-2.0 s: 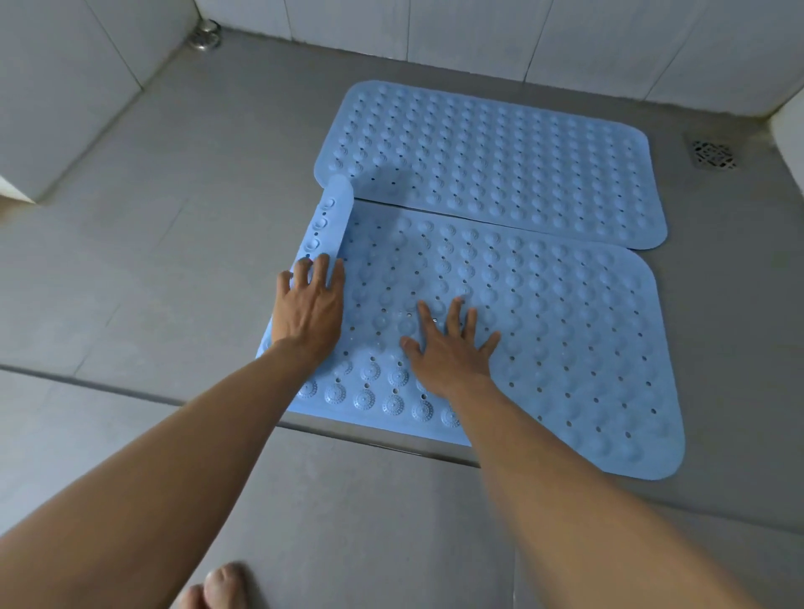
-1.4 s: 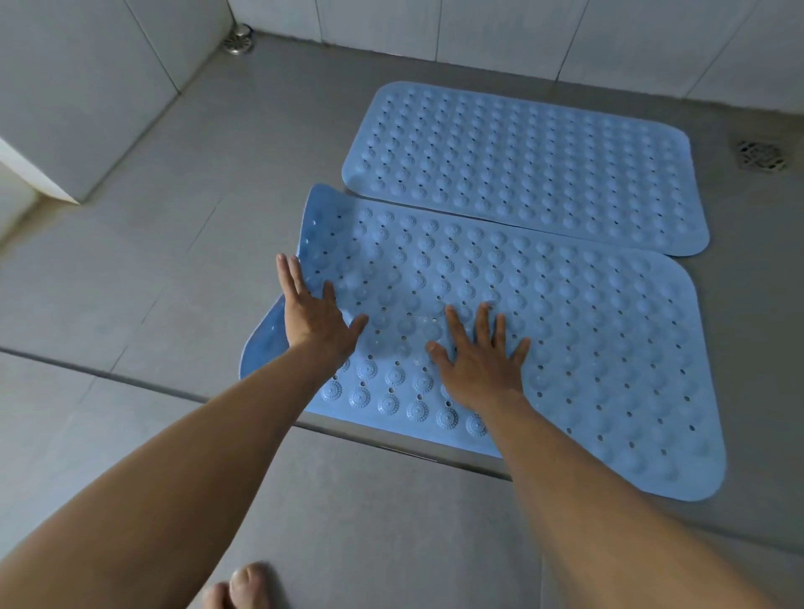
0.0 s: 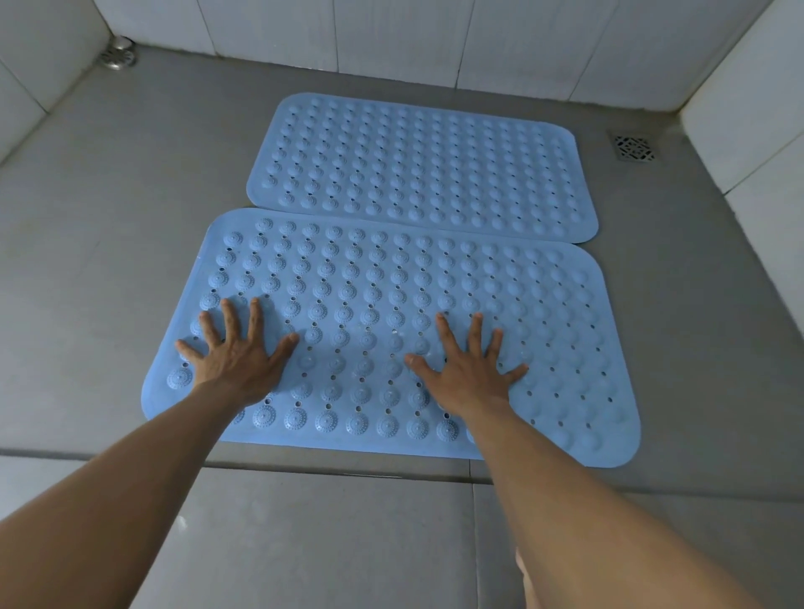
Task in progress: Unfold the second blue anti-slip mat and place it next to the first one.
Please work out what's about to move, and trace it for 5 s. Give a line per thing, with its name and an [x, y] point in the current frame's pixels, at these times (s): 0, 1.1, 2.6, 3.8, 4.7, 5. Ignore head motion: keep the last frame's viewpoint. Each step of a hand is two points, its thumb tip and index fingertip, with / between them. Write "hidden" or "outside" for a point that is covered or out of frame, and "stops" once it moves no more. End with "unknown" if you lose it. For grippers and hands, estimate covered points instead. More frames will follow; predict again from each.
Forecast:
left hand: [295, 333]/[256, 297] [302, 335]/[267, 293] [289, 256]/[275, 225] [306, 247]/[296, 209] [316, 233]/[303, 201] [315, 235]/[305, 206]
right hand: [408, 354]/[444, 312] [491, 341]/[541, 317] [358, 259]/[382, 230] [325, 240]/[337, 216] [343, 234]/[352, 213] [376, 237]/[398, 211]

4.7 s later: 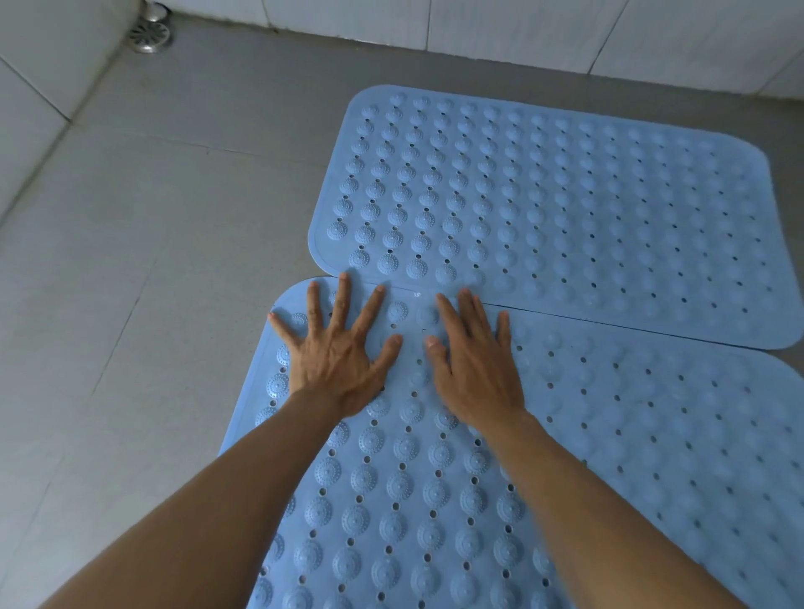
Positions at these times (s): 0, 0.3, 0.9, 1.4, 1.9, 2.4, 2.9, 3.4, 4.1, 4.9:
left hand: [396, 331]/[379, 280] [394, 333]/[380, 283] [421, 338]/[403, 290] [415, 345]/[418, 298] [553, 387]/[539, 333] [578, 398]/[563, 336] [677, 406]/[657, 342] [678, 405]/[655, 341] [679, 402]/[668, 344] [671, 393]/[660, 333]
right hand: [432, 334]/[442, 293] [477, 341]/[508, 297] [490, 357]/[511, 315] [542, 367]/[557, 322] [612, 392]/[636, 344] [625, 390]/[637, 342] [726, 413]/[758, 367] [729, 408]/[755, 364] [730, 384]/[741, 339] [706, 405]/[729, 364]

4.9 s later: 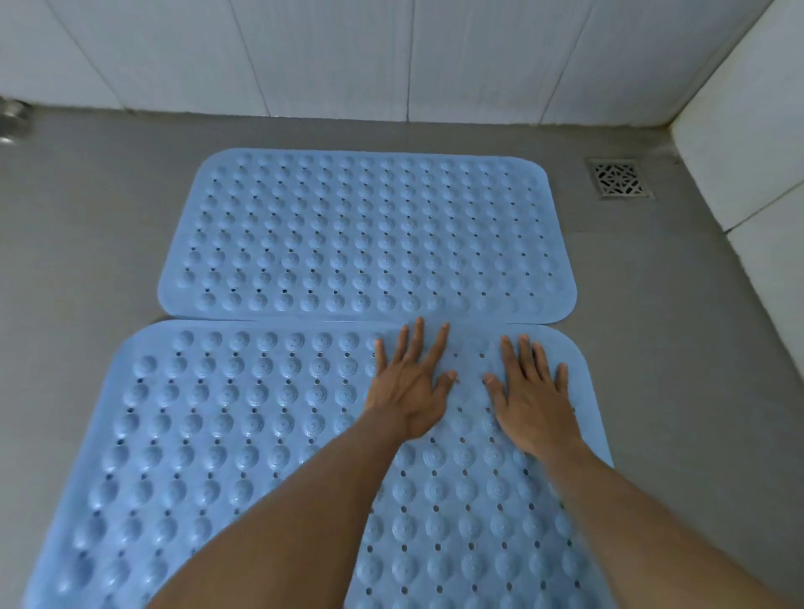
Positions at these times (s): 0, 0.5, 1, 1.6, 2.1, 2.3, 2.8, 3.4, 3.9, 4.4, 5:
left hand: [453, 369]/[444, 323] [183, 496]/[161, 443] [194, 526]/[167, 458] [182, 517]/[160, 453] [179, 517]/[162, 450] [206, 506]/[188, 445] [443, 529]/[424, 464] [453, 513]/[430, 452] [447, 509]/[425, 451] stops
right hand: [494, 374]/[513, 338] [213, 527]/[263, 454] [189, 549]/[263, 475] [189, 559]/[250, 473] [201, 553]/[240, 472] [261, 548]/[287, 474] [498, 533]/[522, 462] [498, 507]/[504, 454] [482, 507]/[483, 455] [482, 505]/[490, 452] [488, 521]/[511, 458]

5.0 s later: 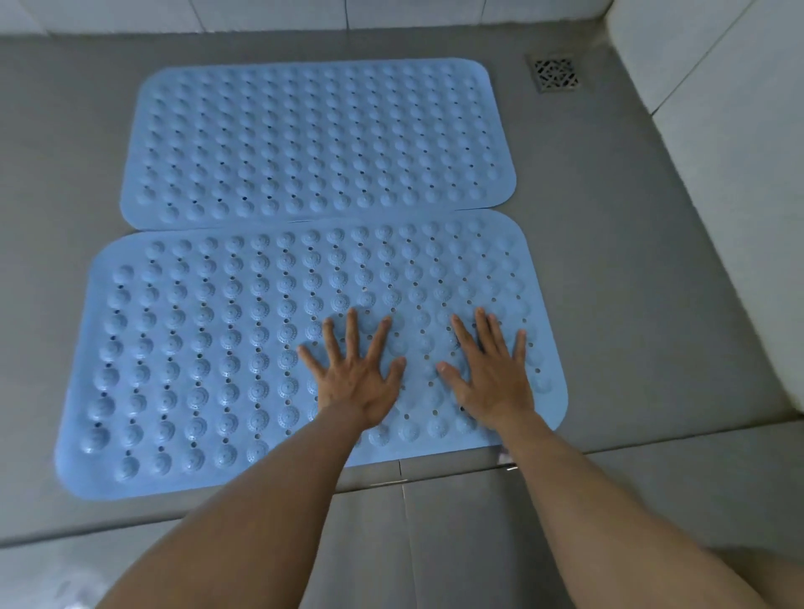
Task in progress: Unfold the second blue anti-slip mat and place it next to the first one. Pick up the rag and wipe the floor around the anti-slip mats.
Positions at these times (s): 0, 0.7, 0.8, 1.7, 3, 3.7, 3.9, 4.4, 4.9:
left hand: [402, 356]/[383, 317] outside unknown
right hand: [441, 360]/[460, 314] outside unknown

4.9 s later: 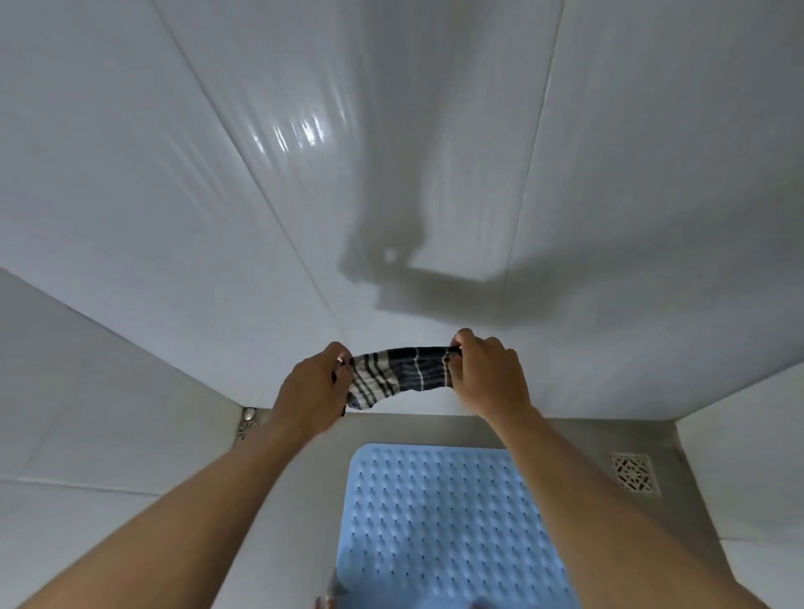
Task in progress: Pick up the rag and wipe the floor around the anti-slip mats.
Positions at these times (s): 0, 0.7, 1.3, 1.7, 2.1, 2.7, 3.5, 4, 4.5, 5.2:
black striped rag: [401, 373] [388, 441] [384, 444] [386, 437] [388, 435] [401, 436] [433, 437] [467, 437] [510, 438] [533, 438]
left hand: [341, 363]/[348, 367] [357, 426]/[361, 430] [359, 418]/[358, 421] [375, 426]/[371, 422] [383, 430]/[377, 414] [396, 431]/[389, 413] [428, 434]/[420, 415] [464, 437]/[453, 417] [507, 439]/[495, 419] [526, 440]/[513, 419]
right hand: [456, 350]/[456, 344] [420, 420]/[416, 422] [412, 436]/[410, 427] [409, 430]/[410, 413] [402, 432]/[409, 416] [408, 433]/[421, 416] [443, 435]/[453, 417] [476, 436]/[488, 418] [519, 436]/[531, 418] [539, 438]/[551, 420]

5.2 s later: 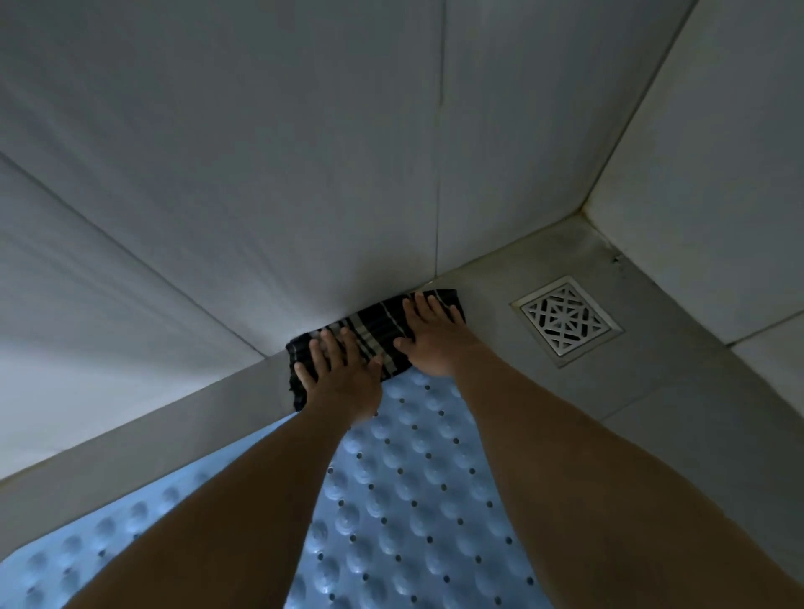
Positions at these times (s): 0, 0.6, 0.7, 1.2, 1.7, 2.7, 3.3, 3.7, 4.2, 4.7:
black striped rag: [377, 339] [421, 331] [435, 330] [503, 347] [555, 372] [602, 394] [618, 401] [612, 400] [613, 395] [665, 454]
left hand: [375, 353]/[342, 327] [414, 340]/[392, 309] [427, 337]/[407, 303] [491, 353]/[495, 304] [553, 365]/[548, 324] [594, 392]/[580, 346] [617, 405]/[582, 363] [615, 404]/[578, 360] [617, 403]/[579, 362] [675, 466]/[623, 425]
right hand: [397, 336]/[408, 297] [450, 327]/[462, 296] [463, 332]/[479, 300] [525, 371]/[558, 347] [589, 396]/[619, 366] [642, 413]/[681, 382] [654, 400]/[669, 355] [648, 404]/[664, 358] [649, 396]/[650, 347] [703, 455]/[682, 401]

